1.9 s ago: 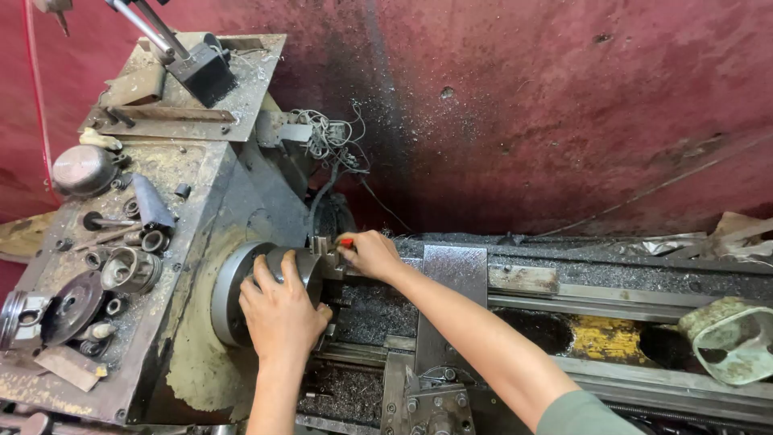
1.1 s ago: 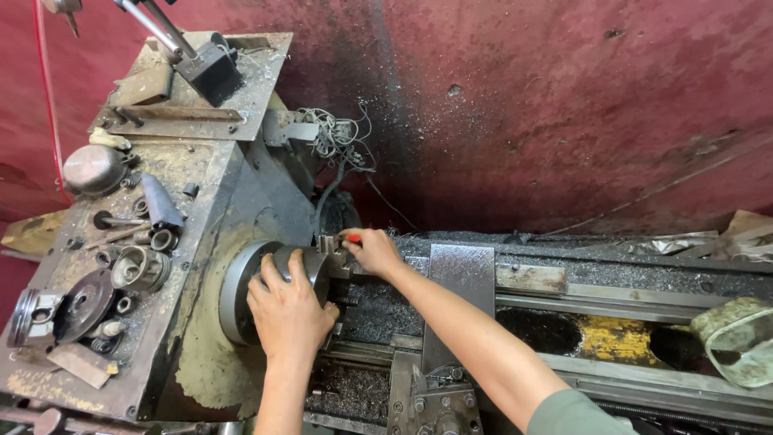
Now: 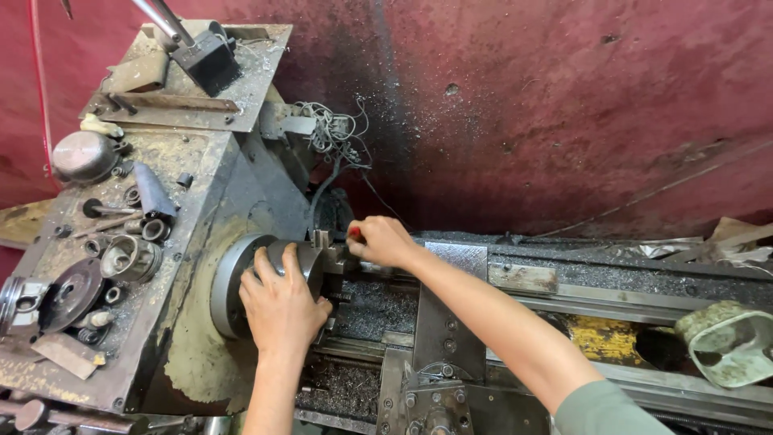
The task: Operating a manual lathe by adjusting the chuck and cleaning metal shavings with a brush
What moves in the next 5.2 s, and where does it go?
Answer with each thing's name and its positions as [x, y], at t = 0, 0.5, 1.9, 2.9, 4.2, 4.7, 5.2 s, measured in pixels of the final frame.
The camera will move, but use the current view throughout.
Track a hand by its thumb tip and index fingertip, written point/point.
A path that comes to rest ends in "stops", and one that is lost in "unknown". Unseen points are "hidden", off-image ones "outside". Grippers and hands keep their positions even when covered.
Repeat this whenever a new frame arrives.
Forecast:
small brush with red-tipped wooden handle: [351, 242] [368, 245] [388, 245] [384, 246] [358, 242] [345, 243] [341, 241]
right hand: [347, 245]/[357, 241] [366, 248]/[374, 245] [384, 245]/[394, 245] [381, 251]/[389, 249] [356, 246]/[362, 245] [342, 248]/[342, 245] [339, 243]/[337, 239]

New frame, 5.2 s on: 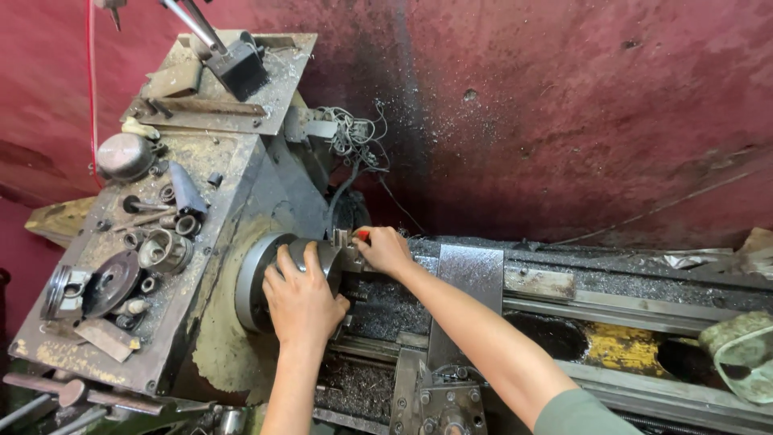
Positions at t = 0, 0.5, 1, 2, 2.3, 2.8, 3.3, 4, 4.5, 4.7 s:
small brush with red-tipped wooden handle: [359, 240] [376, 235] [602, 263] outside outside outside outside outside outside outside
right hand: [357, 242]/[355, 238] [375, 237]/[375, 234] [622, 259]/[610, 248] outside outside outside outside outside outside outside

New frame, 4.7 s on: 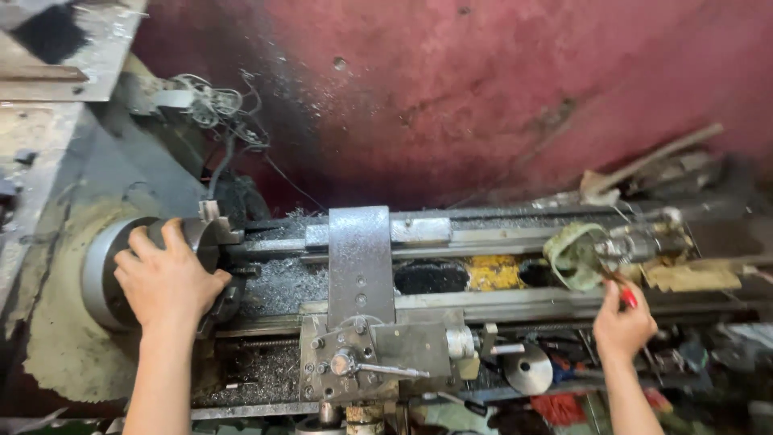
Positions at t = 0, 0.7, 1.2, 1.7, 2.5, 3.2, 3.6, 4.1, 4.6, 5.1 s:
small brush with red-tipped wooden handle: [617, 284] [561, 301] [317, 385] [213, 412] [199, 345] [206, 357] [195, 342] [200, 343] [198, 359] [201, 349]
left hand: [223, 276]/[172, 227] [234, 260]/[156, 218] [318, 387]/[302, 357] [231, 401]/[219, 398] [206, 331]/[190, 329] [213, 345]/[196, 344] [205, 328]/[189, 332] [211, 330]/[192, 335] [205, 349]/[188, 341] [209, 335]/[194, 338]
right hand: [616, 283]/[619, 281] [569, 312]/[575, 298] [311, 391]/[307, 385] outside/[280, 431] [483, 354]/[475, 347] [494, 335]/[488, 330] [525, 327]/[517, 318] [508, 333]/[503, 350] [510, 332]/[518, 355] [495, 271]/[485, 265]

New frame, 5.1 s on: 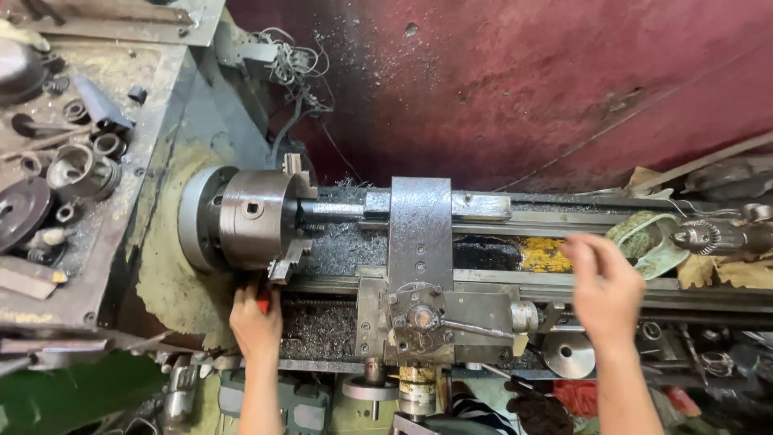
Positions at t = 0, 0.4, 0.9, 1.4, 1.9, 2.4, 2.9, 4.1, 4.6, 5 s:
right hand: [581, 246]/[567, 241] [309, 156]/[335, 175] [285, 145]/[311, 176] [291, 145]/[314, 176] [292, 151]/[318, 179] [297, 159]/[319, 162] [260, 275]/[267, 248] [268, 261]/[277, 251] stops

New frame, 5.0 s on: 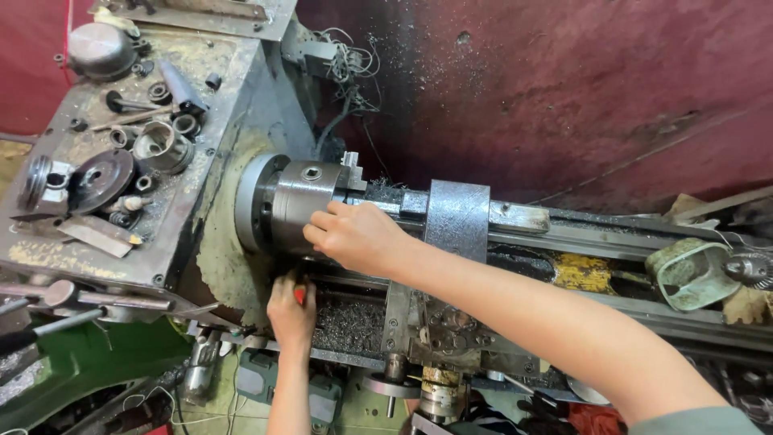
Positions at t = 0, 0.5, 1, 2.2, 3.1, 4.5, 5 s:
small brush with red-tipped wooden handle: [300, 289] [294, 303] [296, 303] [300, 269] [295, 287] [290, 326] [292, 304]
left hand: [309, 284]/[296, 271] [299, 288]/[292, 280] [301, 296]/[292, 284] [307, 262]/[299, 262] [303, 284]/[289, 274] [297, 315]/[290, 305] [298, 300]/[292, 293]
right hand: [316, 244]/[323, 235] [318, 244]/[322, 235] [328, 232]/[328, 239] [318, 243]/[322, 234] [328, 233]/[328, 240] stops

